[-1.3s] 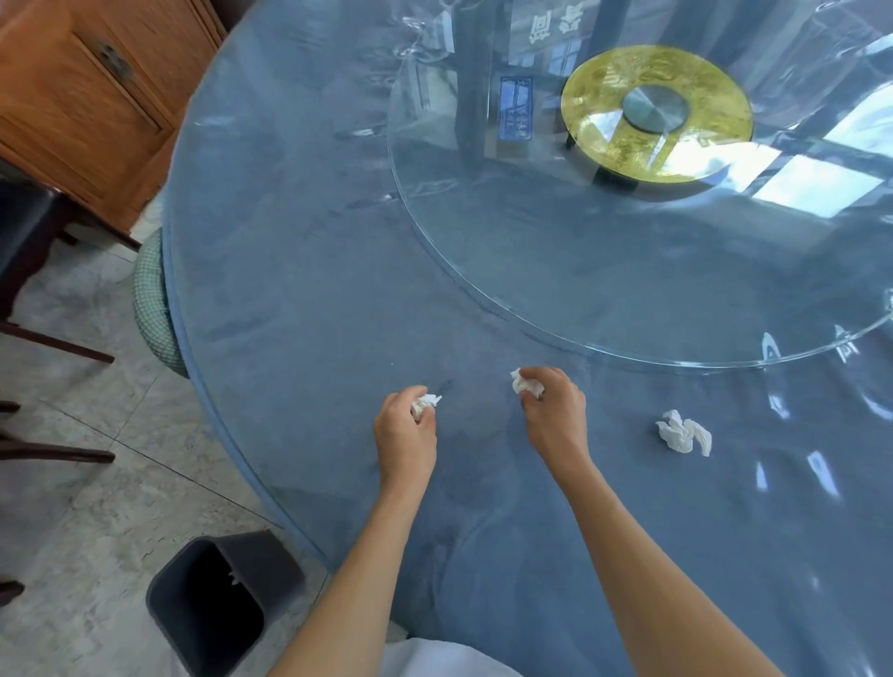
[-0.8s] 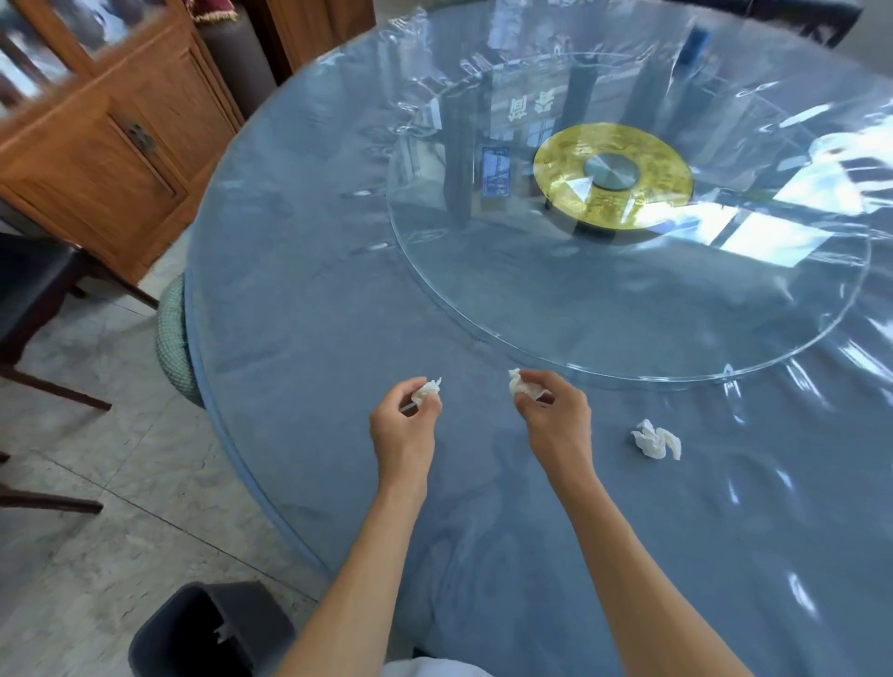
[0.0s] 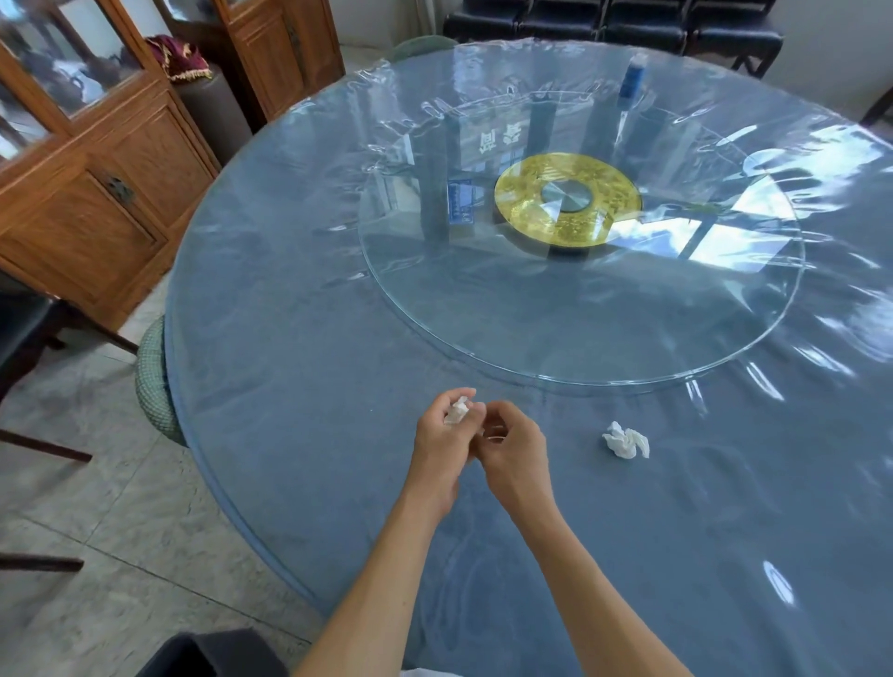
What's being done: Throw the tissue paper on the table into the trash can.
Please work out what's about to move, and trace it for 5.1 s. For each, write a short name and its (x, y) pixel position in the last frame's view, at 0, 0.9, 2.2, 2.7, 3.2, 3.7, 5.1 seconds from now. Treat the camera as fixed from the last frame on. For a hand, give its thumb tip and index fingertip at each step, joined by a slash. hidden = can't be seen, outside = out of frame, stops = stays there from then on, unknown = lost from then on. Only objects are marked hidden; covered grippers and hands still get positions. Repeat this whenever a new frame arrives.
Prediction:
small crumpled white tissue: (458, 410) (489, 431) (317, 546) outside outside outside outside
larger crumpled white tissue: (625, 441) (627, 435) (464, 469) (149, 662) outside outside outside
left hand: (478, 406)/(479, 393) (496, 433)/(497, 421) (342, 541)/(325, 519) outside outside outside outside
right hand: (472, 431)/(470, 426) (627, 440)/(628, 419) (459, 468)/(451, 457) outside/(128, 664) outside outside outside

